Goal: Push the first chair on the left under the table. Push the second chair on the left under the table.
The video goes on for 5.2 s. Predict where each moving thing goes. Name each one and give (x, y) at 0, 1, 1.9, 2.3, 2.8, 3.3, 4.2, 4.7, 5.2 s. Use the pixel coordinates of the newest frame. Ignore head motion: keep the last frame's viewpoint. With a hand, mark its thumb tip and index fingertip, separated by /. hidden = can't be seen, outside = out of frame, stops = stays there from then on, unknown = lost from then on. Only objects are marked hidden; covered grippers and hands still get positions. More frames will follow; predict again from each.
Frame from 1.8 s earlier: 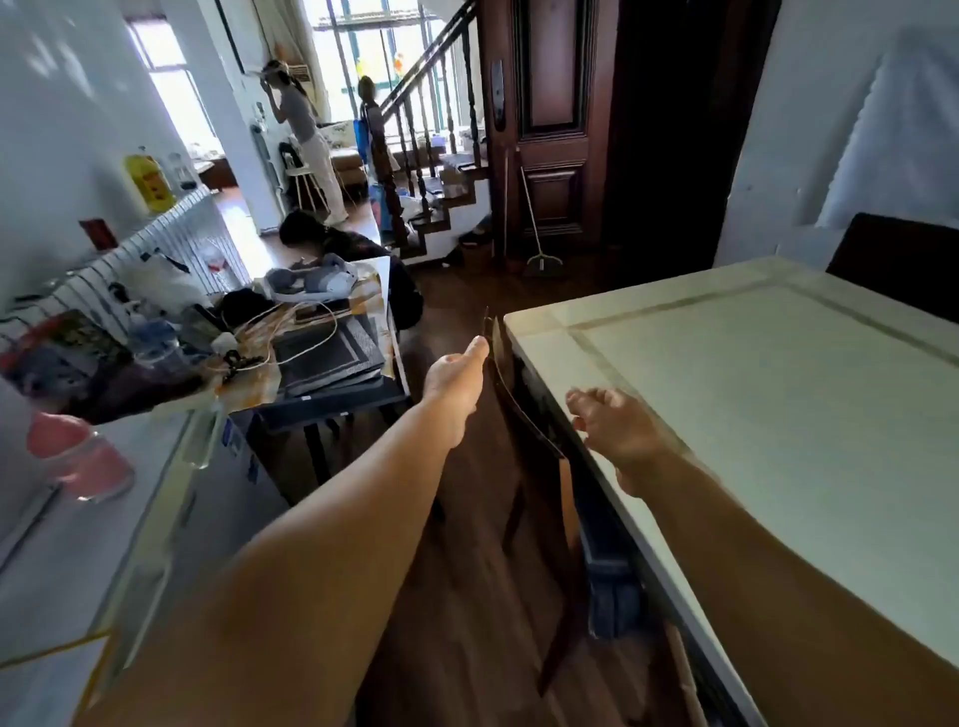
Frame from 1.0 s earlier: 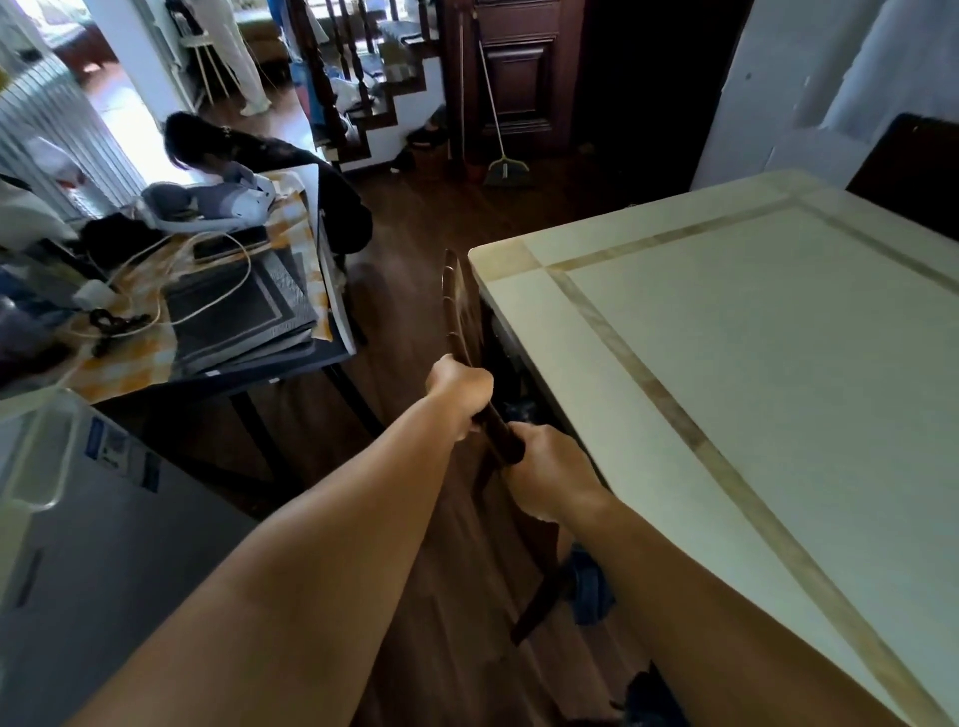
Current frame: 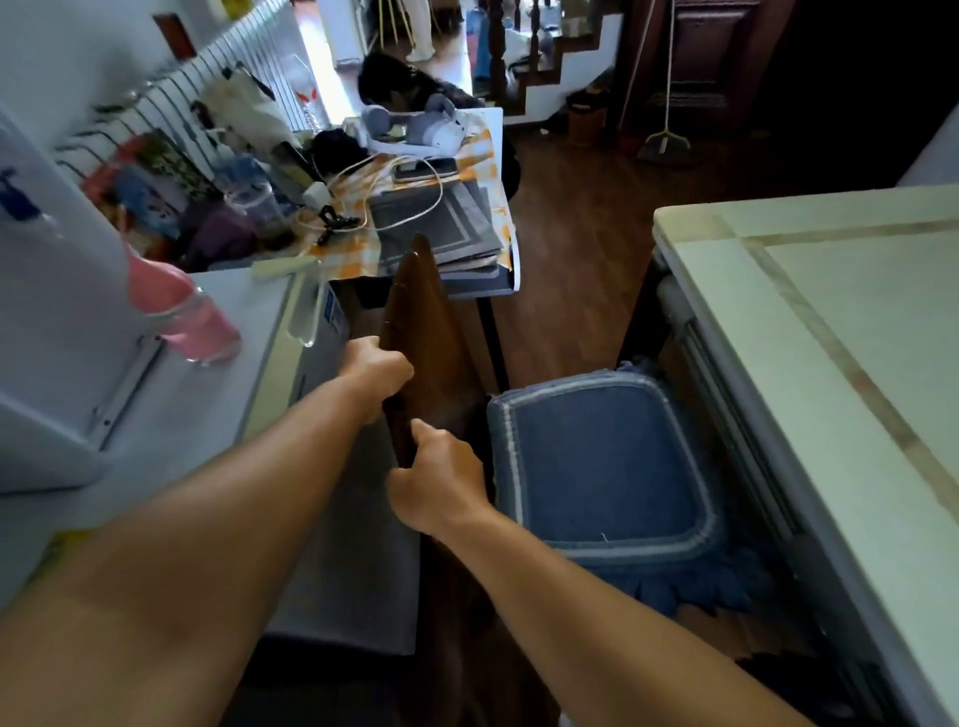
wooden chair with blue cushion: (502, 435) (468, 480) (480, 491) stops
left hand: (409, 367)/(406, 351) (360, 368)/(326, 363) outside outside outside outside outside outside unknown
right hand: (393, 465)/(398, 434) (462, 498)/(485, 472) outside unknown

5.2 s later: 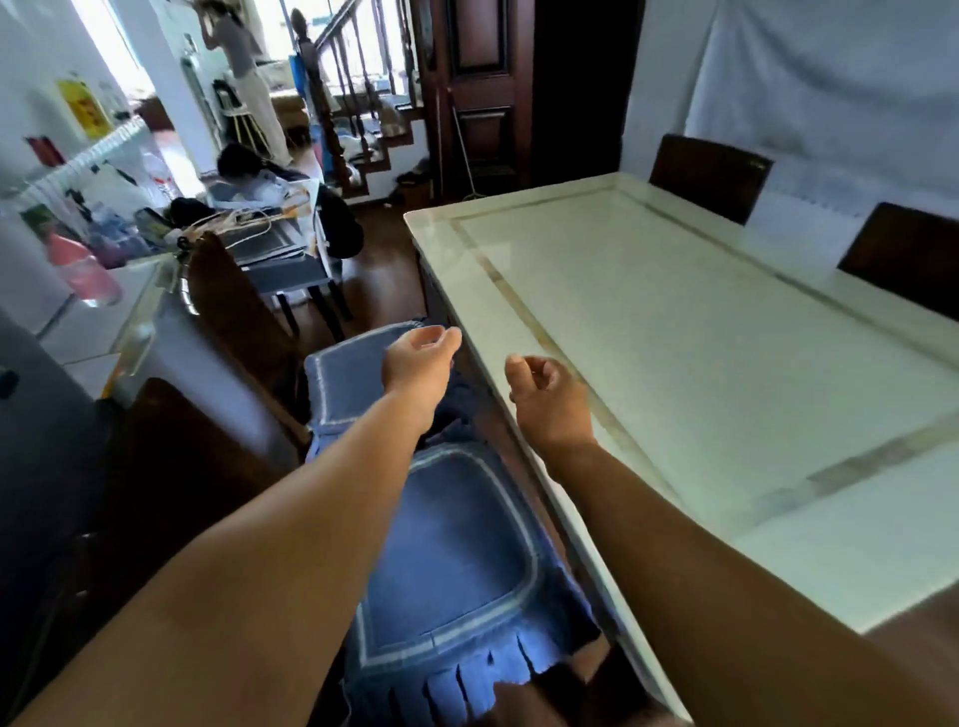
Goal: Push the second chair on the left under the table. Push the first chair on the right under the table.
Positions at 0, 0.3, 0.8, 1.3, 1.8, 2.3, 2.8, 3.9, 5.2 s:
wooden chair with blue cushion: (709, 177) (709, 177) (709, 177) (709, 177) (709, 177) (709, 177) (709, 177) (713, 187) (718, 197)
left hand: (456, 328)/(459, 339) (724, 300)/(732, 312) outside outside outside outside outside (780, 139)/(750, 154) (797, 160)/(799, 160)
right hand: (511, 352)/(512, 366) (814, 319)/(786, 337) outside outside outside outside outside (750, 120)/(738, 130) (758, 149)/(744, 139)

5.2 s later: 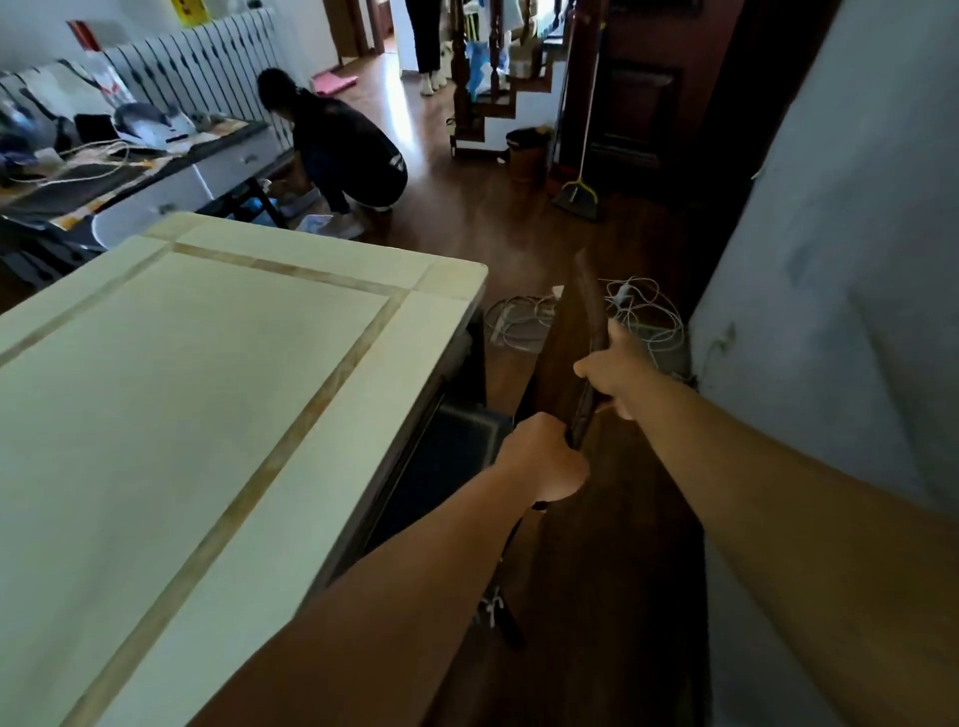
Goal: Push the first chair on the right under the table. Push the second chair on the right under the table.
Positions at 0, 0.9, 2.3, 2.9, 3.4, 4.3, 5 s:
wooden chair with blue cushion: (532, 405) (658, 485) (630, 530) stops
left hand: (572, 464)/(572, 470) (897, 530)/(899, 531) outside unknown
right hand: (579, 368)/(601, 322) (847, 413)/(864, 357) outside unknown

